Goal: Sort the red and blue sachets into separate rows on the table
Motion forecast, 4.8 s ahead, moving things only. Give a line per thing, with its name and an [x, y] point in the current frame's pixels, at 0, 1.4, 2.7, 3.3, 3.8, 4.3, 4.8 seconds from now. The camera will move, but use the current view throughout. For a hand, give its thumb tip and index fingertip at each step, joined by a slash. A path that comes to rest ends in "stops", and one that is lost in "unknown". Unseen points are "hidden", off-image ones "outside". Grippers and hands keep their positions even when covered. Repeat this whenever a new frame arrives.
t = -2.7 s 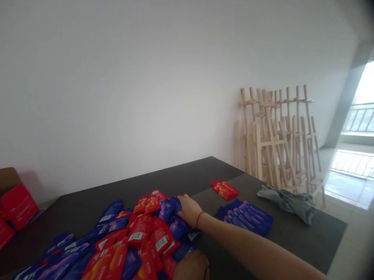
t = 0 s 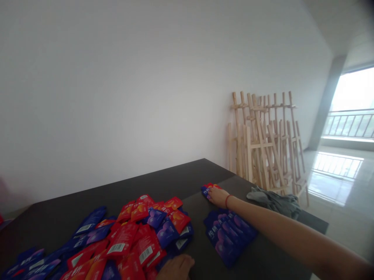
blue sachet: [206, 191] [212, 229] [217, 237] hidden hidden hidden hidden
blue sachet: [168, 232] [168, 232] [208, 271] [212, 242] [212, 241] hidden hidden
right hand: [209, 199]/[209, 196] [205, 262]/[199, 237] [213, 262]/[209, 267] [214, 276]/[203, 253] outside/[199, 252] [189, 249]/[185, 228] [185, 230]/[179, 223]

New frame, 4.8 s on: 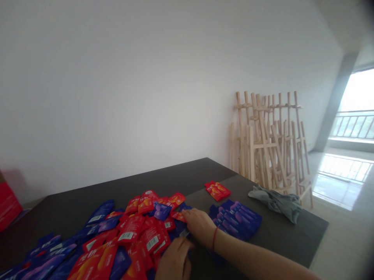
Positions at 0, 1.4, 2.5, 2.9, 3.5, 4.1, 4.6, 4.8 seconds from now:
red sachet: [180, 217] [211, 189] [209, 194] stops
blue sachet: hidden [188, 219] [188, 219] [182, 229] [210, 260] [206, 253] [204, 235] [207, 235]
right hand: [188, 224]/[182, 217] [211, 192]/[203, 187] [191, 218]/[192, 209] [187, 226]/[183, 218] [212, 253]/[195, 239] [223, 270]/[204, 250] [213, 239]/[207, 224] [225, 210]/[220, 207]

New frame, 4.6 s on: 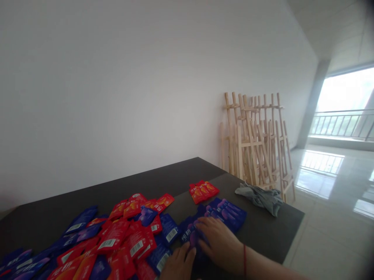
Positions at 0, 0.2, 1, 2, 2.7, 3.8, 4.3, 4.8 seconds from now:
blue sachet: [192, 235] [194, 234] [194, 228] [207, 220] [207, 228] [207, 228] hidden hidden
blue sachet: [168, 229] [168, 229] [168, 229] [168, 229] [167, 229] [182, 269] [205, 241] [199, 240]
left hand: [191, 279]/[195, 250] [193, 274]/[195, 242] [209, 258]/[202, 231] [228, 247]/[216, 218] [159, 247]/[167, 244] [166, 241]/[170, 245] [175, 253]/[182, 257] [157, 251]/[164, 247]
right hand: [199, 238]/[194, 224] [212, 209]/[208, 206] [203, 232]/[196, 219] unknown

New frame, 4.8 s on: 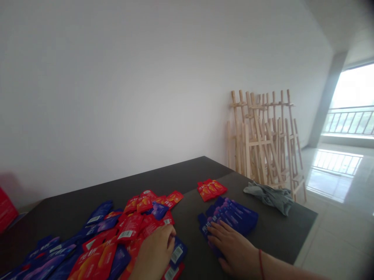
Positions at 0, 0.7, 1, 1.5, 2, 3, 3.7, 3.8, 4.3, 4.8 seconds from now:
blue sachet: [177, 251] [190, 246] [196, 254] [201, 255] [203, 260] [206, 243] stops
red sachet: [172, 271] [172, 271] [172, 271] [172, 271] [172, 271] [172, 271] [194, 253] [195, 254] [198, 259] [200, 241]
left hand: [171, 243]/[177, 240] [181, 247]/[189, 250] [195, 262]/[201, 253] [185, 243]/[186, 243] [181, 246]/[183, 240] [170, 259]/[186, 251] [186, 255]/[189, 261] [194, 271]/[194, 270] [188, 266]/[184, 263] [178, 243]/[179, 242]
right hand: [216, 268]/[204, 239] [213, 277]/[204, 237] [200, 262]/[189, 248] [212, 252]/[206, 243] [216, 263]/[201, 249] [209, 272]/[196, 249] [205, 275]/[197, 248] [199, 263]/[195, 257] [200, 254]/[201, 252] [207, 232]/[199, 217]

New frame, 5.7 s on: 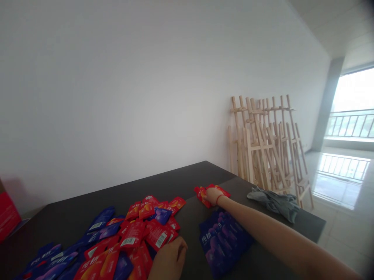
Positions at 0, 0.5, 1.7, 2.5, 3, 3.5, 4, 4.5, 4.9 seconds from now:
red sachet: [176, 205] [176, 205] [176, 205] [181, 217] [193, 253] [200, 195] [199, 199] [202, 203] [202, 203]
left hand: [180, 250]/[186, 254] [181, 251]/[187, 256] [184, 260]/[191, 264] [180, 235]/[176, 219] unknown
right hand: [201, 197]/[202, 193] [203, 195]/[204, 191] [202, 205]/[198, 195] [186, 220]/[186, 221] [199, 265]/[195, 263] [198, 202]/[199, 197] [198, 211]/[197, 204] [184, 246]/[184, 235] outside

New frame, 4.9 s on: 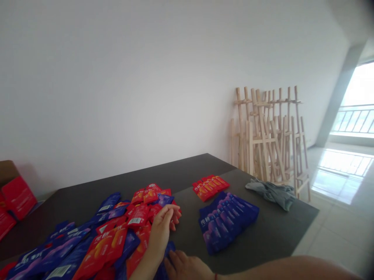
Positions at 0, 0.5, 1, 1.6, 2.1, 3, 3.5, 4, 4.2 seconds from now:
blue sachet: [168, 255] [184, 253] [200, 237] [204, 225] stops
red sachet: hidden hidden [146, 236] [146, 236] [146, 236] [147, 258] [162, 249] [186, 233] [190, 232]
left hand: [175, 209]/[179, 210] [176, 212]/[181, 212] [190, 221]/[185, 225] [194, 252]/[201, 231] [210, 260]/[204, 228] [165, 204]/[170, 206] [170, 205]/[174, 208] [182, 241]/[184, 246] [179, 244]/[179, 250]
right hand: [166, 277]/[162, 261] [195, 261]/[181, 253] [207, 232]/[194, 224] [207, 238]/[201, 221] [210, 216]/[204, 204] [154, 275]/[148, 245] [167, 254]/[158, 253] [193, 225]/[190, 225] [195, 223]/[193, 227]

